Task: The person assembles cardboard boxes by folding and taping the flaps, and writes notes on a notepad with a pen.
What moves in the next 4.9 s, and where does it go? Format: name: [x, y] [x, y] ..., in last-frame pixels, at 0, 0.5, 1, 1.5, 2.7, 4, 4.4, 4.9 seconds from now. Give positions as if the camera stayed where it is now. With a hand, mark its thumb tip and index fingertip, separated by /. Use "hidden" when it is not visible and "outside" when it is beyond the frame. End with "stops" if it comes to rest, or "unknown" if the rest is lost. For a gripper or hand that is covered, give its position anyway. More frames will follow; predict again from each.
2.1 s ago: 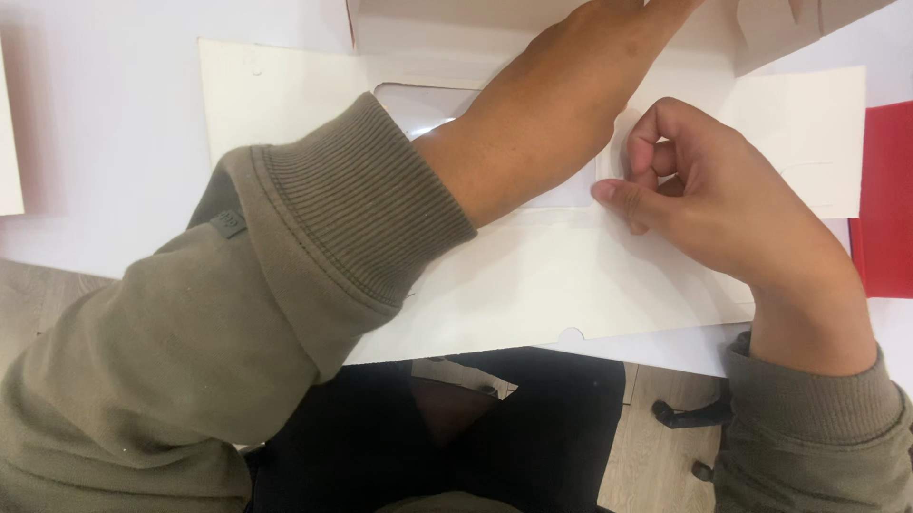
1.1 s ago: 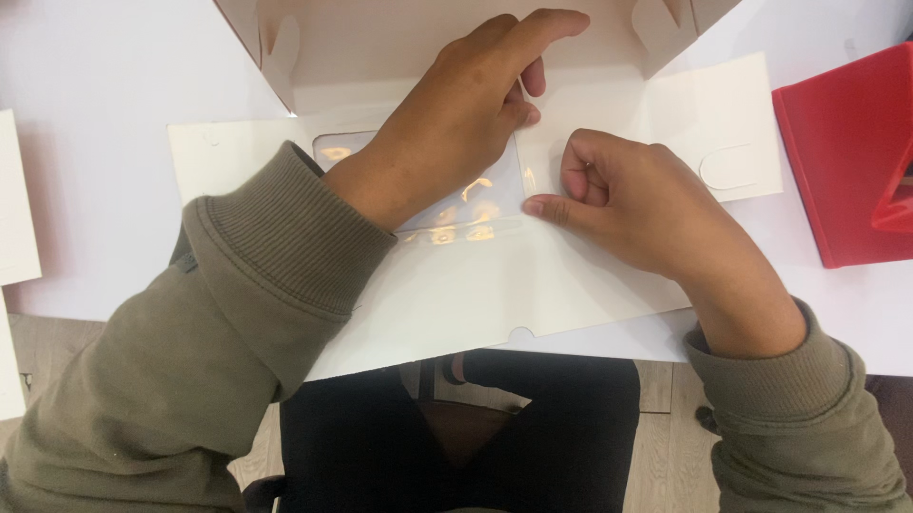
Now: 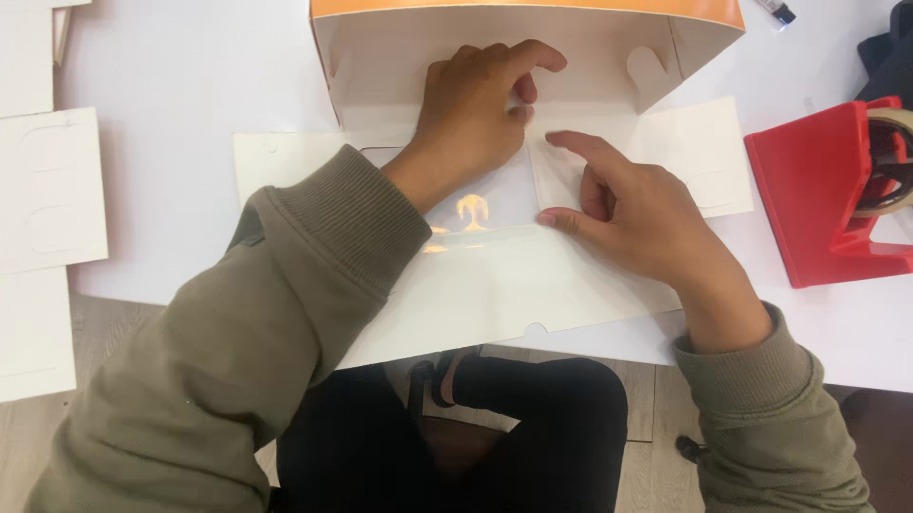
orange and white cardboard box with window: [492, 150] [492, 150] [492, 150] [492, 150] [487, 153] [462, 179] [507, 141] [527, 181]
strip of clear tape: hidden hidden hidden outside [821, 358] [359, 298] [500, 285] [496, 297]
left hand: [513, 109]/[558, 73] [533, 112]/[552, 82] [538, 111]/[551, 95] [533, 98]/[542, 80] [585, 145]/[605, 145] [284, 301]/[288, 283] [434, 324]/[445, 306] [438, 302]/[450, 282]
right hand: [554, 208]/[557, 155] [548, 216]/[537, 165] [815, 267]/[824, 241] outside [828, 359]/[862, 419] [386, 304]/[379, 295] [521, 280]/[512, 288] [538, 304]/[535, 290]

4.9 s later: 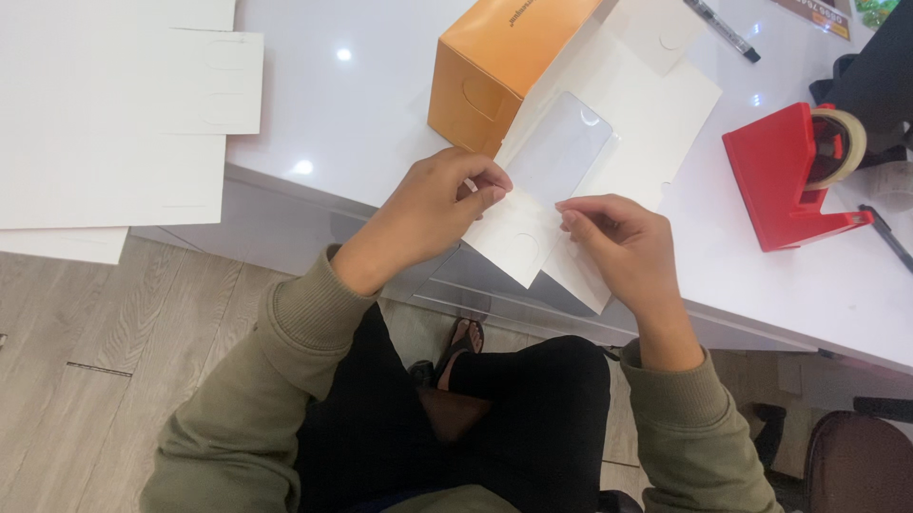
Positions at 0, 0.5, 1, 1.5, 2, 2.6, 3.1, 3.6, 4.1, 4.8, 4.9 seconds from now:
strip of clear tape: [535, 200] [536, 191] [536, 200] [534, 201] [539, 212] [549, 207] [549, 205] [554, 194] [559, 177] stops
left hand: [497, 188]/[502, 184] [498, 183]/[496, 179] [500, 187]/[495, 174] [493, 190]/[489, 170] [493, 193]/[508, 193] [506, 204]/[512, 196] [497, 205]/[506, 196] [495, 209]/[510, 194] [495, 198]/[509, 183] [481, 190]/[508, 176] [479, 191]/[508, 176]
right hand: [564, 213]/[562, 204] [567, 214]/[559, 204] [566, 221]/[568, 208] [567, 229]/[565, 222] [573, 225]/[573, 225] [581, 223]/[585, 219] [571, 230]/[571, 225] [569, 236]/[568, 232] [575, 228]/[571, 222] stops

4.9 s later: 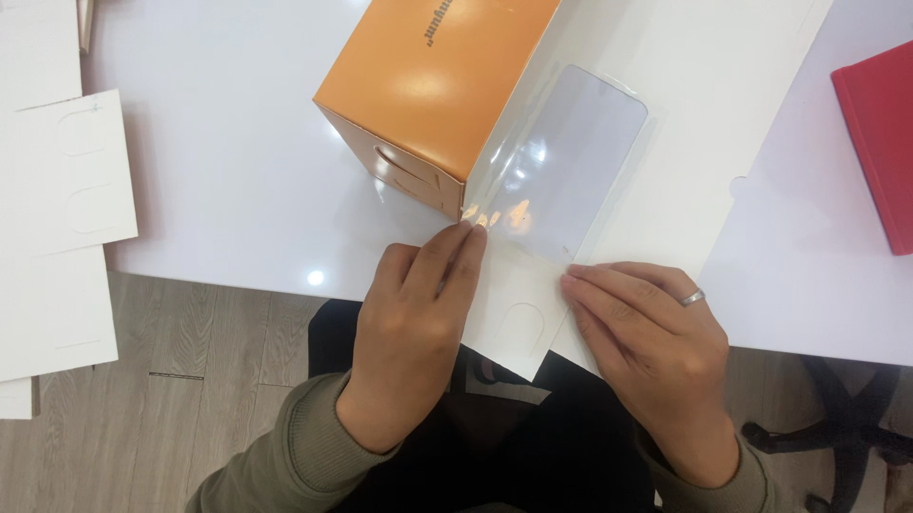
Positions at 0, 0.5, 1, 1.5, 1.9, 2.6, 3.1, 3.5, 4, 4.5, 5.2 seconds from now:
orange and white cardboard box with window: [549, 131] [549, 131] [549, 131] [549, 131] [532, 122] [487, 83] [486, 94] [509, 88] [459, 61] [470, 133] [470, 133]
strip of clear tape: [525, 254] [524, 259] [525, 278] [504, 279] [551, 280] [551, 280] hidden hidden hidden hidden hidden
small spiral notepad: hidden hidden hidden hidden outside outside outside outside outside [765, 305] [755, 268]
black retractable pen: hidden hidden hidden outside outside outside outside outside outside [732, 317] outside
left hand: [439, 255]/[476, 230] [438, 249]/[475, 229] [428, 262]/[470, 233] [448, 253]/[466, 229] [427, 261]/[460, 226] [319, 210]/[369, 182] [328, 196]/[371, 185] [438, 272]/[461, 232] [387, 262]/[410, 233] [625, 354]/[678, 320] [663, 321]/[688, 288]
right hand: [576, 284]/[568, 283] [576, 284]/[568, 283] [577, 290]/[569, 287] [528, 293]/[521, 248] [596, 328]/[588, 297] outside unknown

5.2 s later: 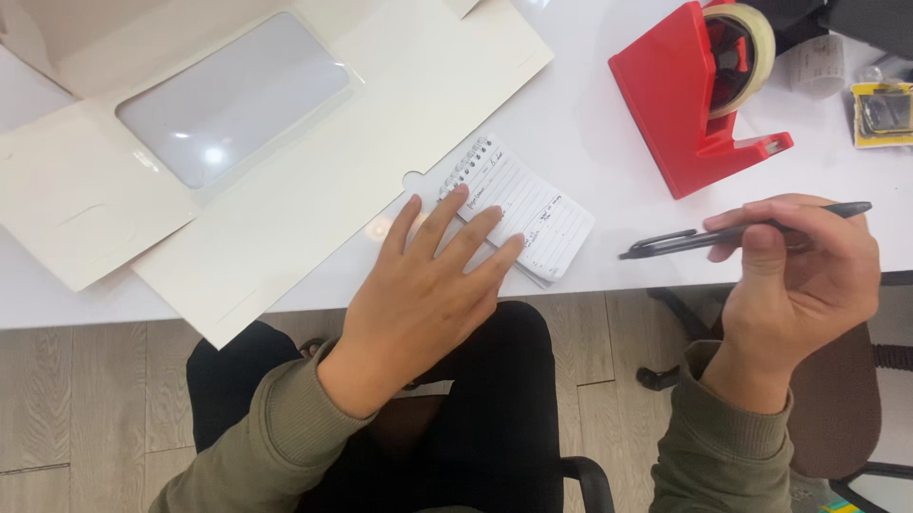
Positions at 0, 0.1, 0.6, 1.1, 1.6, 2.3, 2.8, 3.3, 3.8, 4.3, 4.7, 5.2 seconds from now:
small spiral notepad: [516, 211] [513, 208] [500, 189] [476, 168] [444, 170] [466, 213] [459, 183] [455, 176] stops
black retractable pen: [745, 231] [690, 246] [686, 249] [654, 240] [626, 299] [655, 257] [635, 253] [630, 254] [634, 256] [635, 257] [638, 252] [644, 251]
left hand: [500, 281]/[510, 247] [499, 279]/[512, 245] [494, 281]/[511, 240] [485, 264]/[500, 257] [501, 296]/[530, 259] [499, 271]/[508, 251] [502, 266]/[508, 234] [493, 259]/[505, 238] stops
right hand: [761, 217]/[766, 210] [713, 226]/[737, 197] [629, 225]/[583, 233] [586, 232]/[579, 253] [605, 209]/[599, 213] [573, 245]/[571, 253] [541, 254]/[559, 255] [538, 250]/[554, 254] [541, 246]/[558, 254] [543, 244]/[559, 250] [545, 241]/[561, 248] [552, 240]/[567, 244]

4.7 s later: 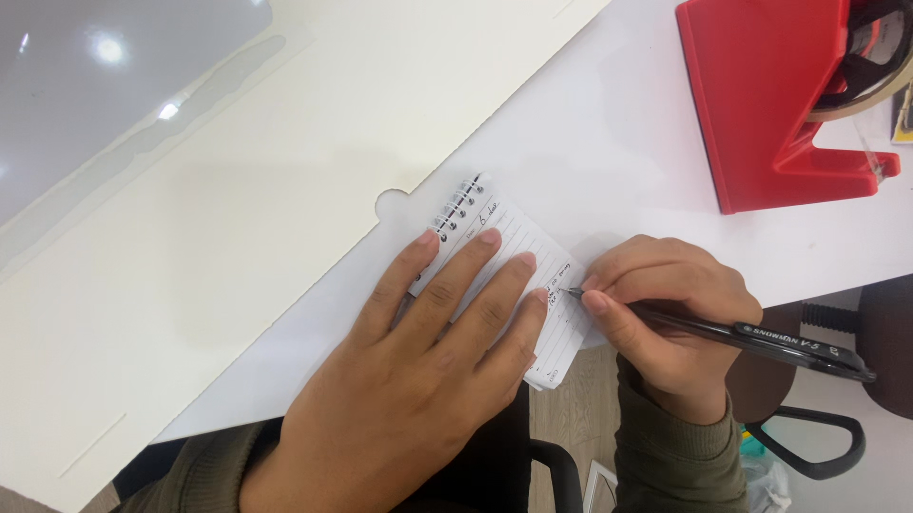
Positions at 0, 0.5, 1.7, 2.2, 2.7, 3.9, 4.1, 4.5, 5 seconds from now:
black retractable pen: [718, 332] [722, 327] [723, 324] [724, 327] [713, 347] [719, 343] [719, 345] [724, 341] [769, 273]
right hand: [580, 291]/[602, 304] [587, 285]/[609, 296] [589, 274]/[612, 288] [592, 269]/[613, 286] [578, 304]/[598, 314] [583, 294]/[603, 306] [585, 292]/[605, 307] [587, 290]/[607, 306] [668, 254]/[690, 253]

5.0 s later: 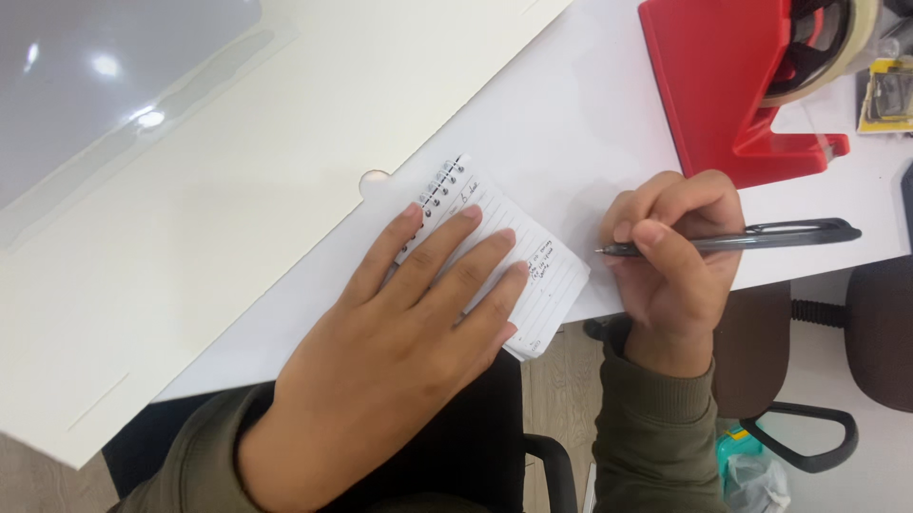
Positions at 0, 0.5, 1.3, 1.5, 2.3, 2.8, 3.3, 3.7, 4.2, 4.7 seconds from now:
small spiral notepad: [492, 256] [506, 298] [513, 287] [512, 277] [512, 271] [500, 267] [494, 272] stops
black retractable pen: [729, 241] [741, 263] [743, 270] [742, 272] [739, 268] [701, 356] [663, 326] [662, 328] [667, 322] [668, 320]
left hand: [514, 321]/[514, 271] [490, 380]/[504, 358] [434, 351]/[491, 344] [374, 332]/[488, 332] [374, 330]/[491, 327] [384, 329]/[490, 329] [397, 329]/[498, 337] [396, 328]/[499, 337] [392, 328]/[497, 335] [389, 330]/[497, 338]
right hand: [638, 228]/[658, 228] [652, 221]/[668, 233] [656, 224]/[673, 237] [657, 224]/[673, 239] [652, 220]/[667, 232] [577, 332]/[599, 333] [538, 304]/[559, 314] [538, 302]/[558, 312] [543, 293]/[562, 304] [545, 292]/[562, 304]

